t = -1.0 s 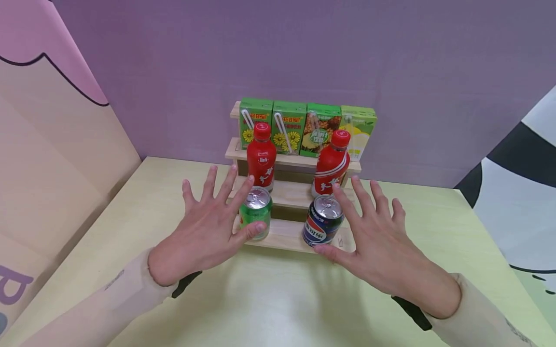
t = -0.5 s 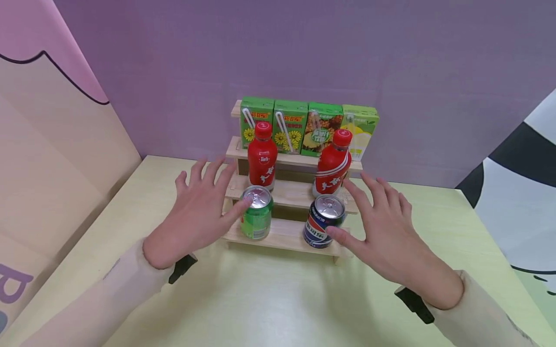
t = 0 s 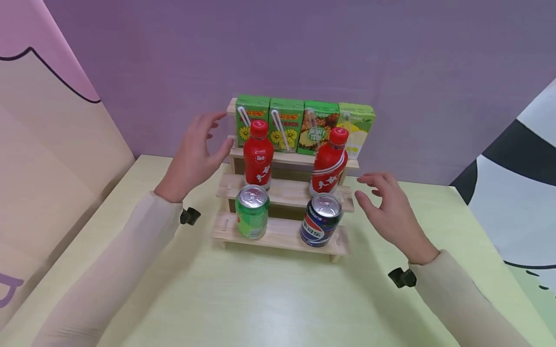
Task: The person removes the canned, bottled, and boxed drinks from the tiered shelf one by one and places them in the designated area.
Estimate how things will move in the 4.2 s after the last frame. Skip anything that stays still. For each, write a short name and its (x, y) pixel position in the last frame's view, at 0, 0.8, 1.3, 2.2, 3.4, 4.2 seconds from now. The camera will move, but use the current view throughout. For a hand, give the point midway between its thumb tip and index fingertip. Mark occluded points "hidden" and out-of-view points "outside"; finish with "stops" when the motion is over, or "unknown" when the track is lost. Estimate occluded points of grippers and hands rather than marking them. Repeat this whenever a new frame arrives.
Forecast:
green chrysanthemum tea carton: (252, 115) (253, 116) (224, 116) (202, 173) (208, 175) (208, 175)
left hand: (242, 131) (264, 114) (227, 108) (212, 164) (259, 112) (290, 114)
right hand: (364, 187) (354, 204) stops

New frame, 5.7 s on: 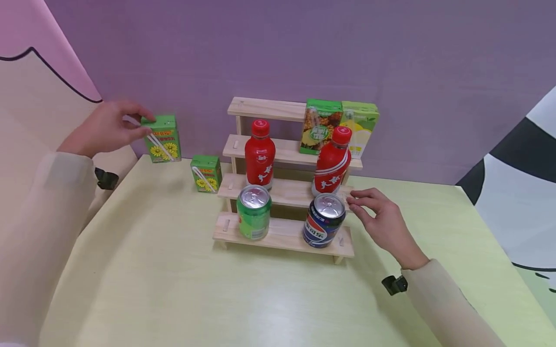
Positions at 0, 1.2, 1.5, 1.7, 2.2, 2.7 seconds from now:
green chrysanthemum tea carton: (162, 139) (181, 173) (182, 172) (181, 171) (181, 171) hidden
left hand: (169, 131) (189, 163) (192, 161) (195, 148) (234, 115) (309, 99)

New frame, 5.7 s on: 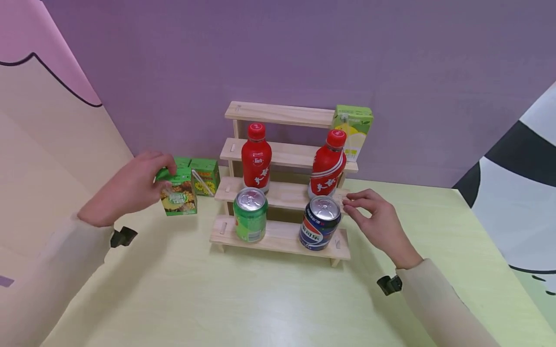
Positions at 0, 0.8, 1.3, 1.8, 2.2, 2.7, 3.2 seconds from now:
green drink carton with brown picture: (178, 193) (203, 193) (206, 187) (203, 188) (205, 196) stops
left hand: (186, 181) (208, 190) (211, 187) (210, 186) (215, 169) (246, 140) (320, 111)

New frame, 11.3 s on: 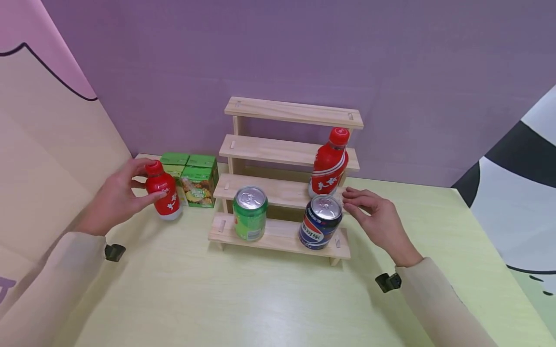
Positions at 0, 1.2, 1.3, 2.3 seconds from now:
left hand: (177, 180) (177, 166) (182, 163) (336, 123)

